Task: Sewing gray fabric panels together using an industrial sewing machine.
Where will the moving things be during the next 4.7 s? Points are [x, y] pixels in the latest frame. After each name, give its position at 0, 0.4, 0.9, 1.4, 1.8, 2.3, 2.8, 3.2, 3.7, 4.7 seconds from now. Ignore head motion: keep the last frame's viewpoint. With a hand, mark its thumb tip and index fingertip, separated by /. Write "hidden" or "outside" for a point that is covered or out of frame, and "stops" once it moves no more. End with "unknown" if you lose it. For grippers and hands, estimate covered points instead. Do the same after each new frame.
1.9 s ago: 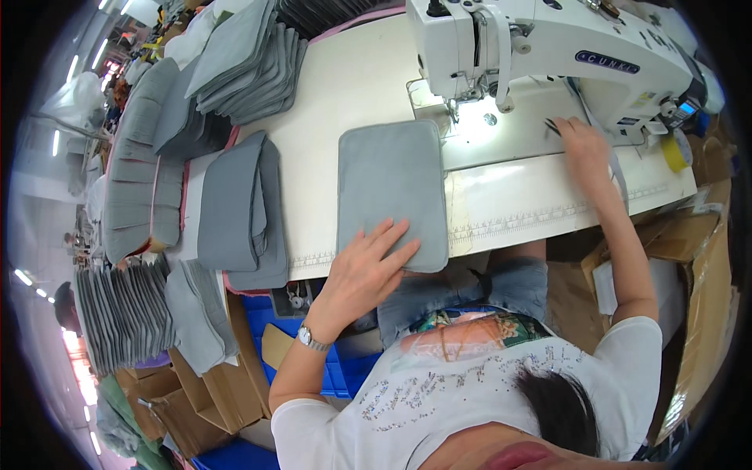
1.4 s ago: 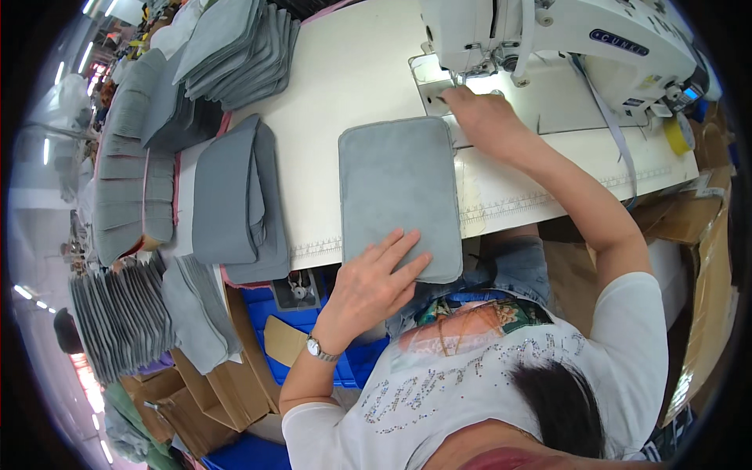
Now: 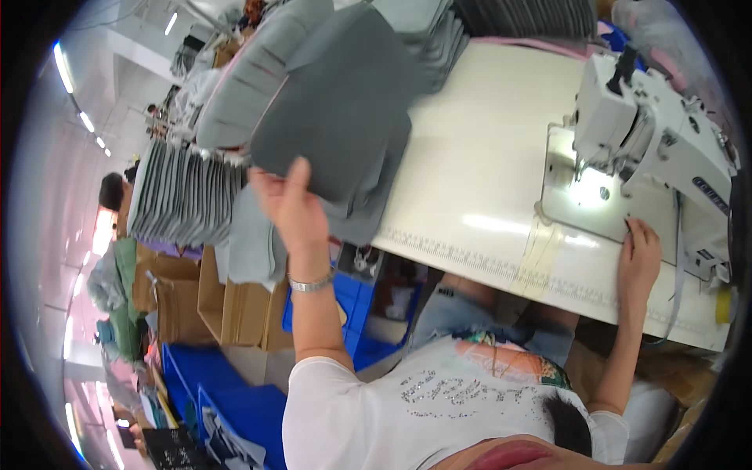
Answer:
stitched gray padded panel: [335, 106] [383, 7] hidden hidden hidden hidden hidden hidden hidden [387, 8]
blue-handled thread snips: [630, 227] [629, 229] [643, 243] stops
light gray fabric panel: [250, 241] [250, 241] [250, 241] [250, 241] [258, 234] [253, 234] [344, 177] [355, 177] [380, 221] [524, 275]
dark gray fabric panel: [355, 152] [355, 152] [323, 162] [308, 172] [311, 174] [316, 171] [286, 181] [290, 178] [344, 214] [547, 241]
left hand: [305, 159]/[276, 139] [371, 34]/[390, 19] [359, 158]/[346, 156] [373, 166]/[367, 165] [263, 225]/[260, 230] [245, 225]/[249, 225] [349, 143]/[348, 142] [342, 133]/[330, 108] [381, 151]/[374, 126] [503, 236]/[506, 224]
right hand: [635, 238]/[637, 219] [632, 241]/[633, 225] [616, 231]/[612, 214] [375, 154]/[387, 134] [375, 132]/[388, 125] [365, 117]/[379, 113] [381, 103]/[389, 100] [348, 118]/[358, 118] [402, 145]/[386, 111] [552, 262]/[558, 255]

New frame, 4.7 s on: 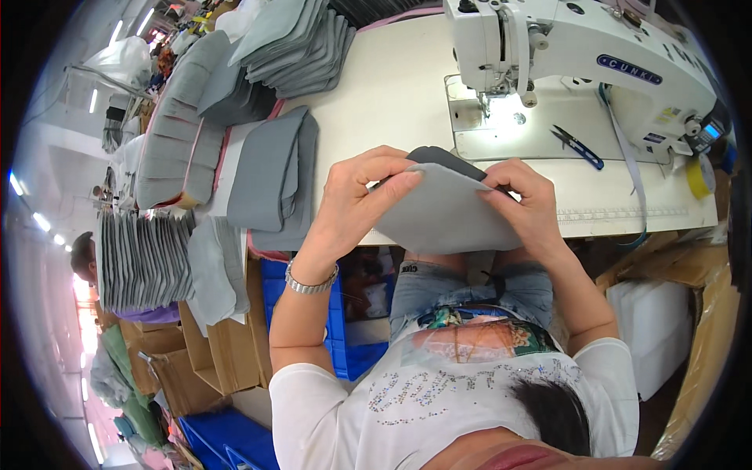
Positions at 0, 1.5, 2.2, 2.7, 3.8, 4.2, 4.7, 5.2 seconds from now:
light gray fabric panel: [447, 211] [409, 244] [424, 204] [440, 189] [445, 170] [445, 172] [445, 170] [444, 176]
dark gray fabric panel: [444, 164] [405, 232] hidden hidden hidden hidden hidden hidden
left hand: [415, 185]/[416, 173] [396, 207]/[384, 209] [465, 144]/[464, 140] [471, 133]/[467, 132] [463, 251]/[474, 232] [459, 241]/[469, 230] [456, 233]/[468, 224] [462, 250]/[476, 239]
right hand: [484, 197]/[487, 188] [475, 228]/[480, 230] [489, 219]/[474, 207] [499, 208]/[496, 196] [520, 164]/[501, 153] [515, 248]/[500, 238] [505, 252]/[495, 245] [504, 256]/[497, 245]

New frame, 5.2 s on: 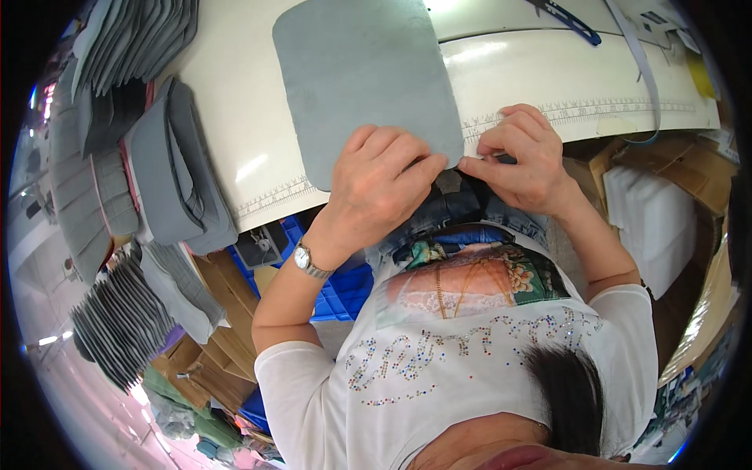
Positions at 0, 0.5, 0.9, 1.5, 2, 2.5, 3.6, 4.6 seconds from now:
light gray fabric panel: [365, 85] [367, 85] [364, 81] [365, 75] [366, 78] [360, 62] [340, 1] [302, 4]
left hand: [421, 177]/[437, 162] [420, 177]/[436, 163] [422, 177]/[439, 158] [417, 124]/[426, 107] [417, 95]/[426, 70] [412, 65]/[422, 36] [387, 70]/[413, 57] [379, 19]/[408, 3]
right hand: [481, 171]/[469, 161] [482, 157]/[470, 142] [484, 161]/[469, 146] [481, 167]/[477, 156] [490, 189]/[483, 175] [490, 143]/[491, 134] [477, 62]/[447, 43] [461, 17]/[424, 10]

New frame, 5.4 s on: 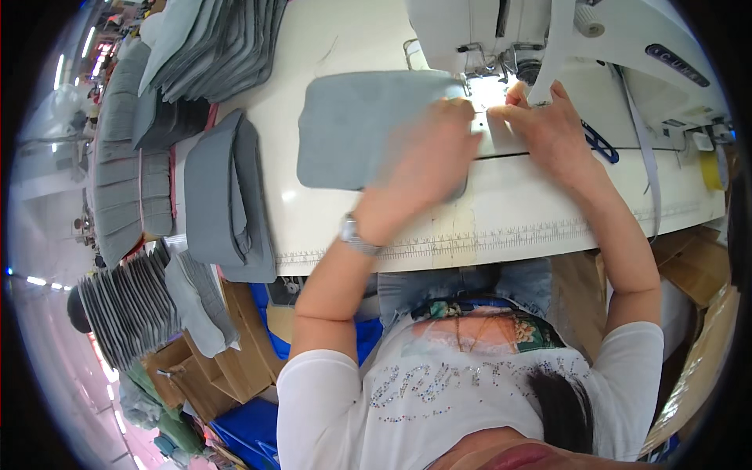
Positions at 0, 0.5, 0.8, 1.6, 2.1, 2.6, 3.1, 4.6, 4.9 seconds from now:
light gray fabric panel: [378, 132] [389, 141] [390, 142] [387, 139] [386, 142] [388, 128] [384, 106] [393, 163] [399, 160]
left hand: [460, 136]/[458, 114] [437, 204]/[451, 191] [440, 202]/[456, 191] [445, 198]/[455, 184] [459, 147]/[463, 127] [465, 139]/[470, 124] [432, 166]/[452, 154] [466, 133]/[469, 112] [421, 231]/[422, 211]
right hand: [516, 121]/[502, 115] [522, 172]/[507, 165] [509, 205]/[492, 190] [489, 200]/[485, 188] [490, 222]/[491, 212] [503, 182]/[506, 176] [503, 166]/[484, 150] [505, 136]/[487, 123] [516, 119]/[502, 107]

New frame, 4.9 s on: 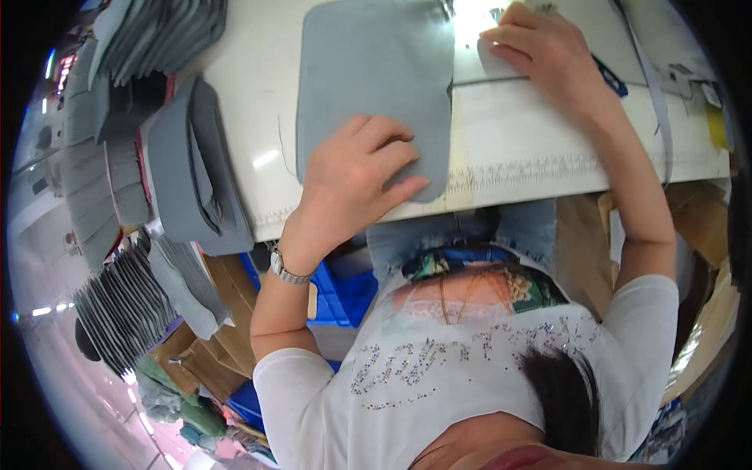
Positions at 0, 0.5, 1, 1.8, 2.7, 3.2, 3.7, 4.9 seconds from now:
light gray fabric panel: [376, 96] [375, 113] [374, 105] [393, 101] [383, 45] [351, 41] [384, 4] [381, 32]
dark gray fabric panel: hidden hidden hidden hidden hidden hidden [424, 58] [429, 103]
white foam sheet: hidden hidden hidden hidden hidden [663, 254] [649, 271] hidden
left hand: [408, 174]/[407, 151] [402, 209]/[414, 201] [422, 106]/[424, 101] [454, 132]/[465, 104] [424, 125]/[433, 89] [331, 99]/[352, 81] [392, 37]/[393, 38] [401, 98]/[402, 75]
right hand: [508, 48]/[491, 35] [464, 199]/[459, 188] [460, 217]/[452, 203] [507, 209]/[496, 195] [487, 119]/[487, 113] [623, 243]/[656, 224] [655, 339]/[662, 318] [475, 128]/[466, 111]

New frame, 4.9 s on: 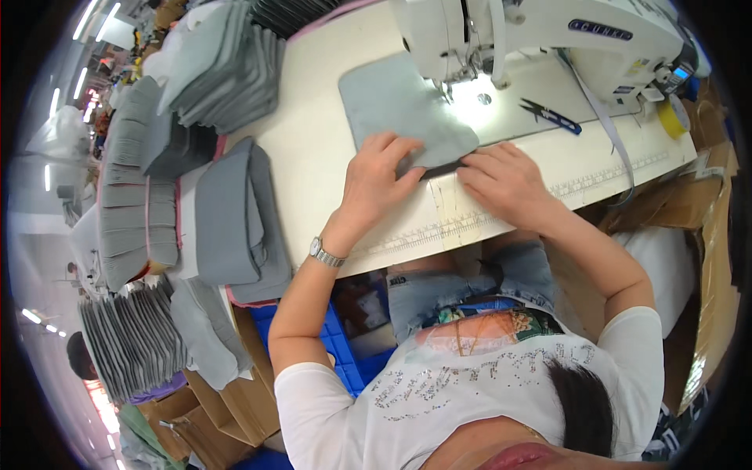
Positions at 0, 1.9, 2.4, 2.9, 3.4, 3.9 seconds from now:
light gray fabric panel: [402, 115] [377, 92] [368, 95] [365, 99] [366, 109] [365, 114]
left hand: [417, 166]/[417, 148] [433, 136]/[443, 122] [429, 133]/[441, 118] [427, 124]/[431, 117] [431, 141]/[438, 128] [441, 136]/[446, 124]
right hand: [473, 183]/[465, 170] [479, 147]/[465, 134] [475, 139]/[466, 130] [476, 126]/[459, 112] [473, 134]/[454, 121] [479, 135]/[460, 120]

